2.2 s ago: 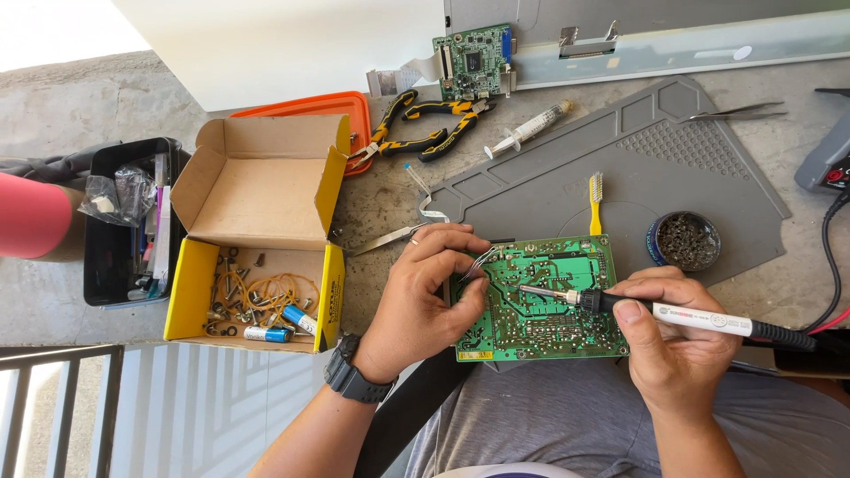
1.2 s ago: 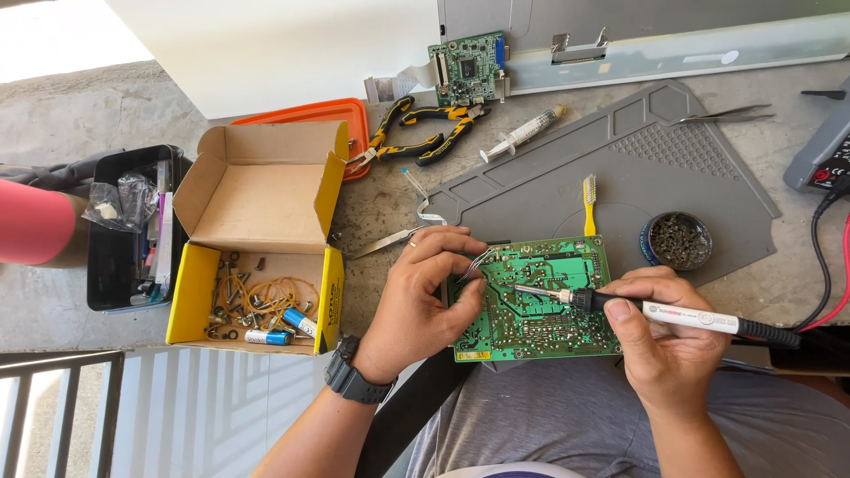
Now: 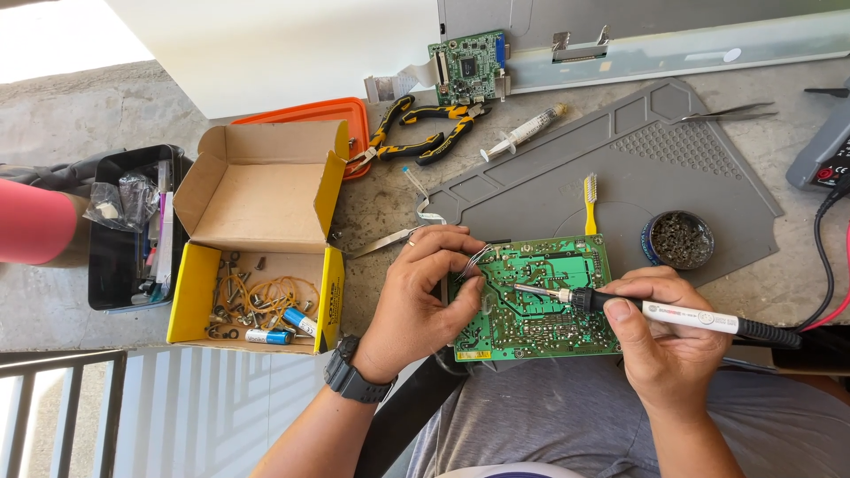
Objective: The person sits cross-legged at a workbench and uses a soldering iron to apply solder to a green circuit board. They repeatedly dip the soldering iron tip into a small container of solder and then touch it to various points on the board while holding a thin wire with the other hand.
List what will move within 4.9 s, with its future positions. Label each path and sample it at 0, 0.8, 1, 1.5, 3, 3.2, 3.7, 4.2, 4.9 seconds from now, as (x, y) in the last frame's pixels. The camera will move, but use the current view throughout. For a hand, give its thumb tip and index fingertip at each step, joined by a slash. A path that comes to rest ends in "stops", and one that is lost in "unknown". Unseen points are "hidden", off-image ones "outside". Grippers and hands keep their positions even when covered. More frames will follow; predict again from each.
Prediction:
right hand: (616, 299)/(617, 297) (617, 299)/(618, 296) (616, 299)/(618, 296) (623, 299)/(628, 293) (633, 299)/(637, 294) (630, 299)/(637, 296) (628, 299)/(632, 294) stops

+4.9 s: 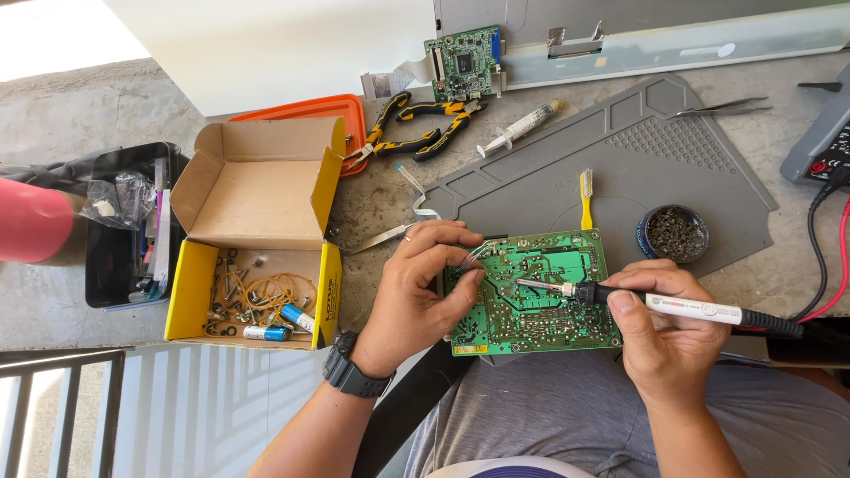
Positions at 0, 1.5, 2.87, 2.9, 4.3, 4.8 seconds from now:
soldering iron with white and black handle: (653, 303) (654, 303) (652, 302) (652, 302) (689, 300) (691, 299)
right hand: (619, 290)/(624, 287) (619, 292)/(624, 289) (620, 291)/(625, 286) (620, 292)/(625, 287) (668, 291)/(673, 288) (677, 290)/(679, 284)

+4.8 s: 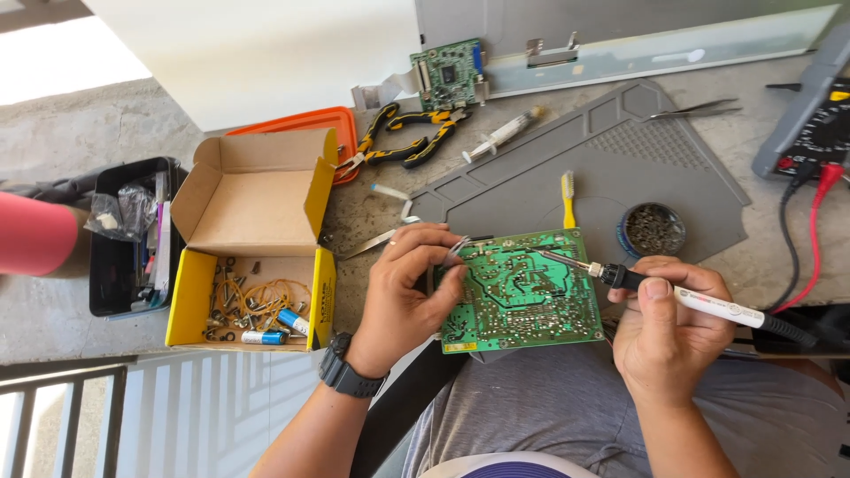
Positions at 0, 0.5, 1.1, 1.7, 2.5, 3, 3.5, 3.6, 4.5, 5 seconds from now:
soldering iron with white and black handle: (667, 291) (790, 325) outside outside outside outside (773, 323) (738, 303) (673, 275) (666, 276)
folded bundle of thin solder wire: (457, 247) (492, 224) (628, 216) (650, 213) (645, 216) (641, 209) (513, 219) (508, 224) (498, 235) (498, 238)
left hand: (463, 265)/(456, 267) (490, 241)/(490, 244) (627, 224)/(625, 223) (639, 207)/(625, 225) (635, 215)/(628, 221) (649, 211)/(641, 215) (518, 241)/(517, 244) (509, 246)/(508, 249) (495, 251)/(492, 246) (497, 252)/(495, 249)
right hand: (653, 282)/(656, 277) (780, 313)/(778, 307) outside outside outside outside (752, 309)/(746, 307) (714, 292)/(709, 290) (652, 263)/(659, 265) (644, 265)/(653, 265)

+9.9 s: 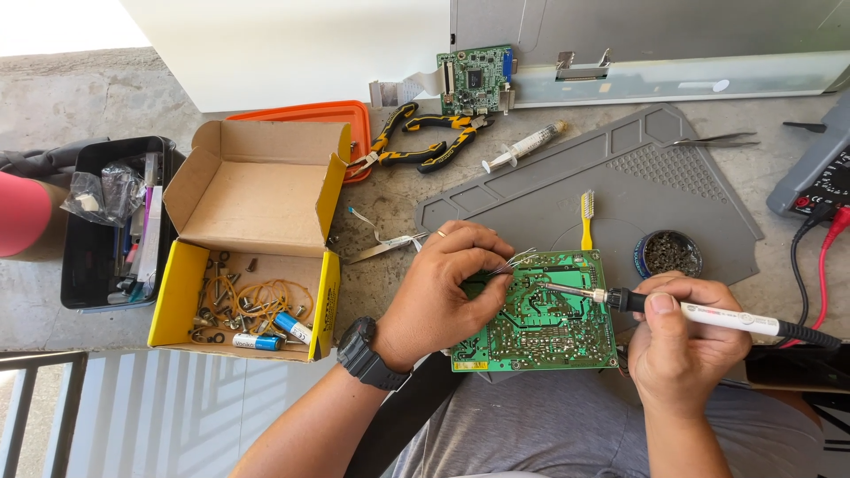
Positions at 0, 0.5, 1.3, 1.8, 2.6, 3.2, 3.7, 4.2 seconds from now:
soldering iron with white and black handle: (681, 309) (693, 312) (798, 332) outside outside (696, 306) (683, 310) (678, 310)
folded bundle of thin solder wire: (517, 260) (517, 256) (608, 245) (684, 246) (663, 223) (518, 261) (514, 263) (517, 269)
left hand: (507, 277)/(508, 274) (511, 268)/(509, 266) (595, 264)/(595, 266) (661, 240)/(647, 257) (644, 233)/(635, 236) (514, 281)/(513, 282) stops
right hand: (660, 297)/(662, 298) (676, 300)/(675, 299) (767, 303)/(774, 308) outside outside (670, 293)/(667, 294) (659, 299)/(660, 300) (656, 298)/(658, 297)

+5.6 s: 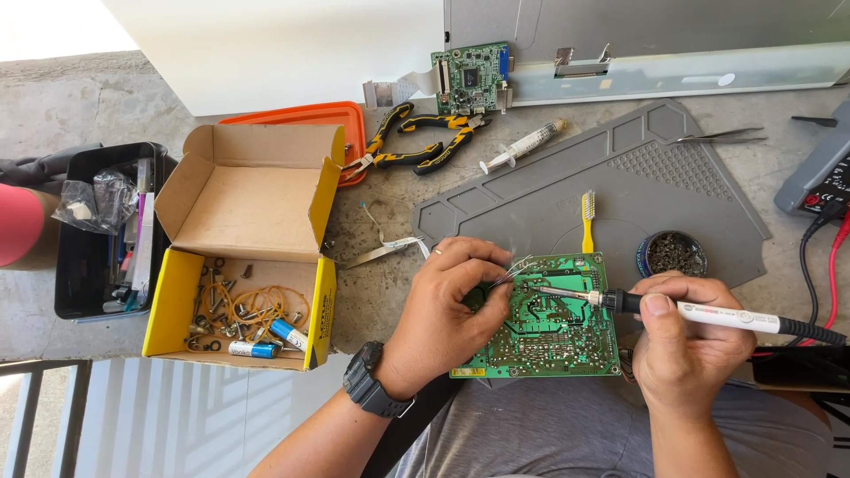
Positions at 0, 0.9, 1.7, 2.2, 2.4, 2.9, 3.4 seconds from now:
soldering iron with white and black handle: (679, 309) (675, 310) (675, 309) (676, 309) (676, 310) (676, 308) (712, 303)
folded bundle of thin solder wire: (514, 271) (519, 268) (505, 251) stops
right hand: (655, 295)/(655, 298) (648, 297)/(648, 297) (648, 295)/(644, 299) (649, 295)/(645, 298) (649, 295)/(649, 297) (650, 295)/(650, 296) (697, 288)/(687, 290)

